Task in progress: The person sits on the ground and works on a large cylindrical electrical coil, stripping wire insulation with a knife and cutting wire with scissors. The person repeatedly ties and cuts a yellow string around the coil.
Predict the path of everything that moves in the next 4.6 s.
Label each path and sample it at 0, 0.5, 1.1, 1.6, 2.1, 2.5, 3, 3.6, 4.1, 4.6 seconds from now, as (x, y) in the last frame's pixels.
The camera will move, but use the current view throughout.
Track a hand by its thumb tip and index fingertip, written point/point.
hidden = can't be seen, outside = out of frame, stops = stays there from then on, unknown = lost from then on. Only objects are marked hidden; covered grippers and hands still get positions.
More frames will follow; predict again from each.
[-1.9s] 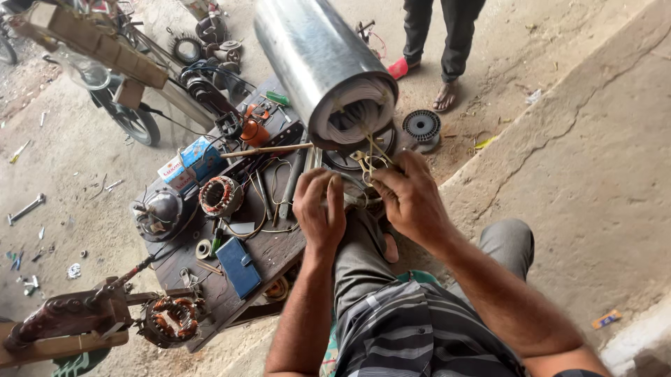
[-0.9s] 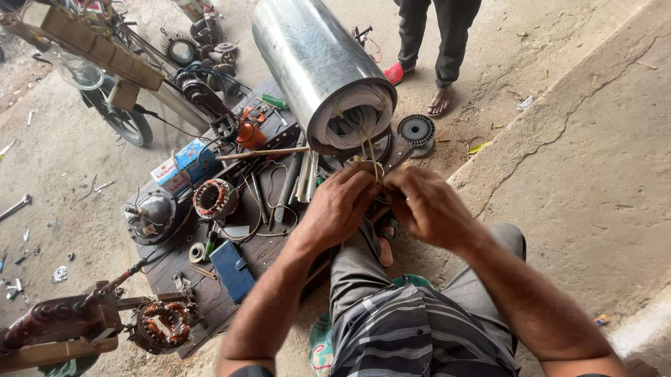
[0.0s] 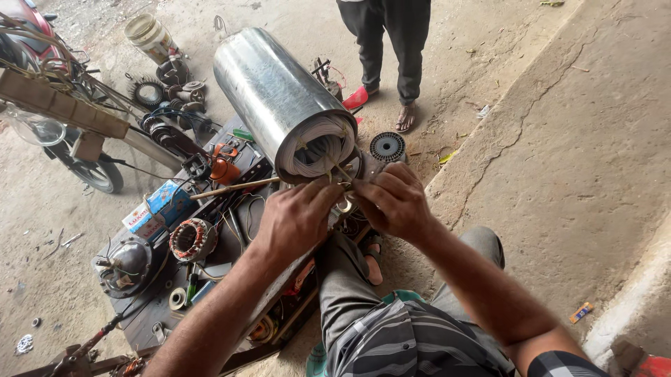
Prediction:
yellow string: (342, 173) (361, 171) (372, 198) (368, 190) (367, 177) (377, 157) (397, 146) (411, 160) (361, 183) (360, 184)
left hand: (334, 193)/(345, 185) (300, 170)/(295, 176) (390, 220)/(384, 214) (374, 222)/(369, 216) (382, 213)/(380, 223) (405, 204)/(402, 215) (402, 205)/(387, 205) (391, 211)/(377, 195) (372, 196)/(370, 190) (365, 211)/(370, 204)
right hand: (353, 199)/(359, 190) (375, 171)/(371, 179) (380, 190)/(378, 171) (385, 161)/(392, 149) (387, 141)/(407, 137) (387, 139)/(418, 132) (386, 154)/(420, 135) (414, 168)/(424, 161) (421, 207)/(394, 195) (377, 202)/(355, 187)

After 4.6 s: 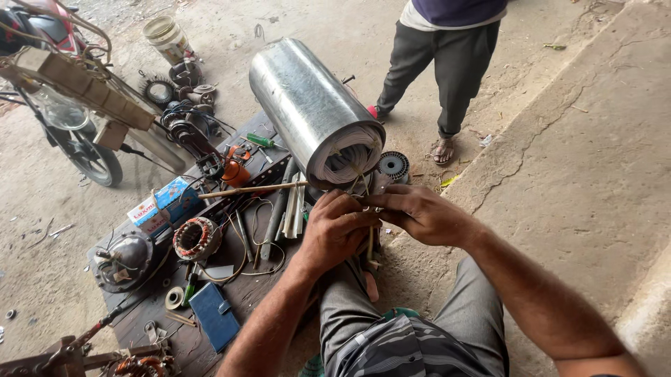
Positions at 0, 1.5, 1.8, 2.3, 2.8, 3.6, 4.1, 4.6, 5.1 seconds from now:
brass-handled scissors: (338, 200) (338, 200) (338, 200) (338, 200) (338, 200) (339, 198) (385, 220) (430, 228) (449, 196)
yellow string: (367, 199) (411, 165) (386, 153) (383, 156) (349, 226) (365, 213) (365, 208) (365, 200) (337, 190)
left hand: (371, 225)/(377, 220) (380, 230)/(378, 223) (382, 218)/(375, 211) (366, 238)/(361, 234) (319, 241)/(319, 239) (355, 260)/(316, 217) (352, 223)/(323, 199) (363, 228)/(368, 207) (302, 215)/(329, 192)
right hand: (382, 218)/(363, 202) (455, 138)/(441, 162) (426, 100)/(420, 117) (402, 90)/(404, 106) (379, 279)/(376, 272) (346, 216)/(344, 201) (390, 238)/(400, 232) (436, 267)/(428, 260) (472, 239)/(466, 216)

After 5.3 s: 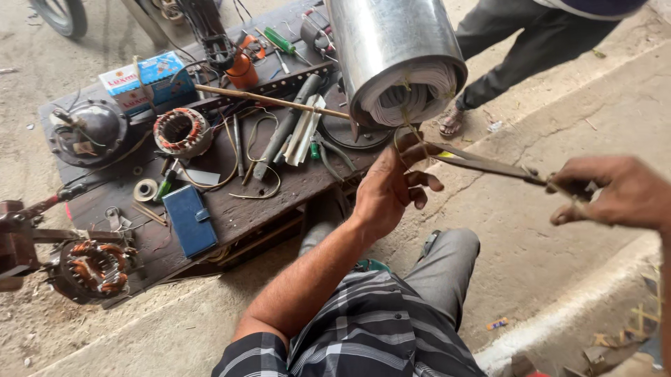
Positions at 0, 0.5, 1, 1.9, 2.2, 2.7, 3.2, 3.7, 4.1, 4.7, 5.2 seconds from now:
large steel cylinder with white wire coil: (398, 54) (398, 54) (398, 54) (398, 54) (398, 54) (398, 54) (415, 70) (414, 80) (433, 83) stops
brass-handled scissors: (519, 173) (507, 127) (494, 129) (375, 153) (366, 157) stops
yellow string: (419, 141) (411, 141) (416, 138) (362, 218) (348, 201) (448, 198) (446, 150) (445, 177) (444, 196) (398, 257) (389, 246)
yellow string offcut: hidden hidden hidden (332, 229) (344, 196) (288, 146) (264, 154) (247, 160) (237, 163) hidden hidden
left hand: (383, 149)/(418, 140) (405, 153)/(416, 148) (411, 151)/(421, 142) (360, 231)/(365, 238) (353, 205)/(364, 213) (373, 163)/(335, 120) (401, 117)/(386, 53) (396, 124)/(366, 110) (306, 162)/(292, 159) (315, 160)/(313, 148) (306, 158)/(302, 150)
right hand: (557, 224)/(559, 194) (569, 165)/(578, 141) (547, 163)/(556, 147) (372, 171)/(384, 167) (371, 211)/(352, 211) (456, 182)/(454, 182) (441, 111)/(489, 73) (440, 65)/(453, 35) (444, 174)/(453, 153) (400, 261)/(400, 245) (390, 250)/(389, 236)

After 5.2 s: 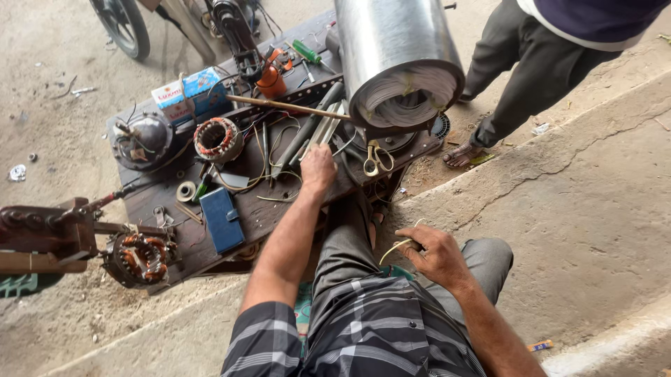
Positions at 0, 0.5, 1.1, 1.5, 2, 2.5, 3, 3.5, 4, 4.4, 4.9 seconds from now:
yellow string: (398, 244) (398, 242) (426, 277) (426, 282) (431, 252) (432, 240) (426, 237) (445, 242) (420, 236) (412, 230) (419, 225)
green-handled screwdriver: hidden (374, 208) (415, 231) (410, 232) (430, 197) (435, 183) (429, 182) (442, 180) (422, 183) (421, 181) (431, 186)
left hand: (328, 160)/(324, 152) (363, 200)/(367, 193) (384, 186)/(396, 185) (385, 184)/(398, 189) (409, 160)/(425, 170) (412, 150)/(426, 161) (423, 155)/(434, 167) (426, 162)/(438, 176) (419, 159)/(419, 176) (416, 156)/(417, 170) (415, 164)/(423, 185)
right hand: (398, 248)/(399, 235) (397, 237)/(402, 205) (416, 250)/(425, 237) (411, 254)/(421, 242) (429, 215)/(436, 203) (431, 201)/(441, 188) (429, 192)/(438, 183) (440, 201)/(449, 190) (422, 202)/(432, 195) (421, 201)/(427, 195) (421, 192)/(430, 178)

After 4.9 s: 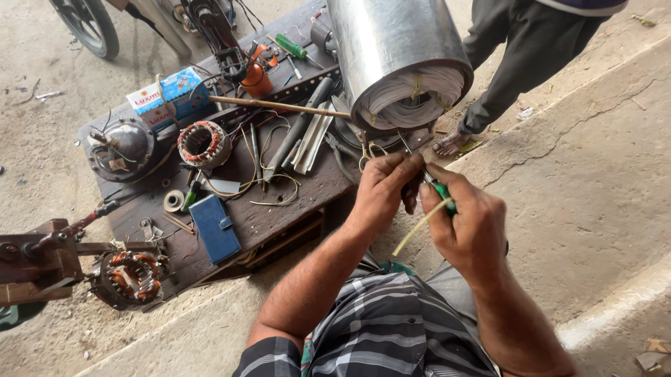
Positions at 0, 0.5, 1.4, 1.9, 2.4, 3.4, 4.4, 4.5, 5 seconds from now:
yellow string: (423, 222) (417, 230) (405, 224) (420, 216) (439, 213) (460, 211) (420, 222) (427, 225) (426, 228)
green-handled screwdriver: (432, 181) (423, 185) (408, 176) (420, 166) (430, 165) (452, 171) (428, 184) (435, 184) (428, 178)
left hand: (415, 159)/(423, 180) (416, 158)/(423, 175) (409, 155)/(406, 164) (419, 158)/(423, 160) (428, 149)/(430, 156) (433, 146)/(437, 161) (418, 158)/(423, 179) stops
right hand: (424, 189)/(431, 173) (417, 191)/(424, 166) (402, 184)/(412, 163) (414, 183)/(418, 170) (427, 177)/(426, 168) (442, 177)/(433, 168) (428, 190)/(419, 184) (433, 191)/(426, 184) (430, 196)/(422, 187)

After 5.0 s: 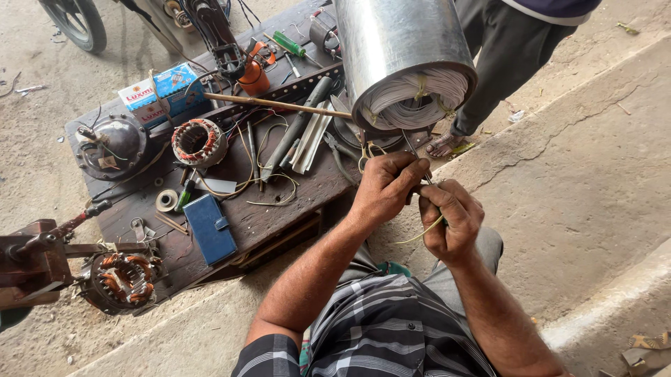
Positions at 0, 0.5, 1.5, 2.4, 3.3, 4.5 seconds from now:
yellow string: (427, 229) (393, 225) (382, 222) (442, 196) (415, 192) (463, 208)
green-handled screwdriver: (429, 180) (406, 177) (428, 184) (427, 150) (416, 148) (437, 167)
left hand: (424, 162)/(425, 179) (411, 164)/(407, 172) (421, 163)/(413, 158) (417, 146)/(419, 141) (407, 151)/(398, 134) (400, 173)/(400, 162)
right hand: (431, 197)/(423, 188) (402, 197)/(401, 189) (429, 180)/(414, 170) (427, 164)/(415, 147) (413, 160)/(409, 145) (476, 172)/(479, 165)

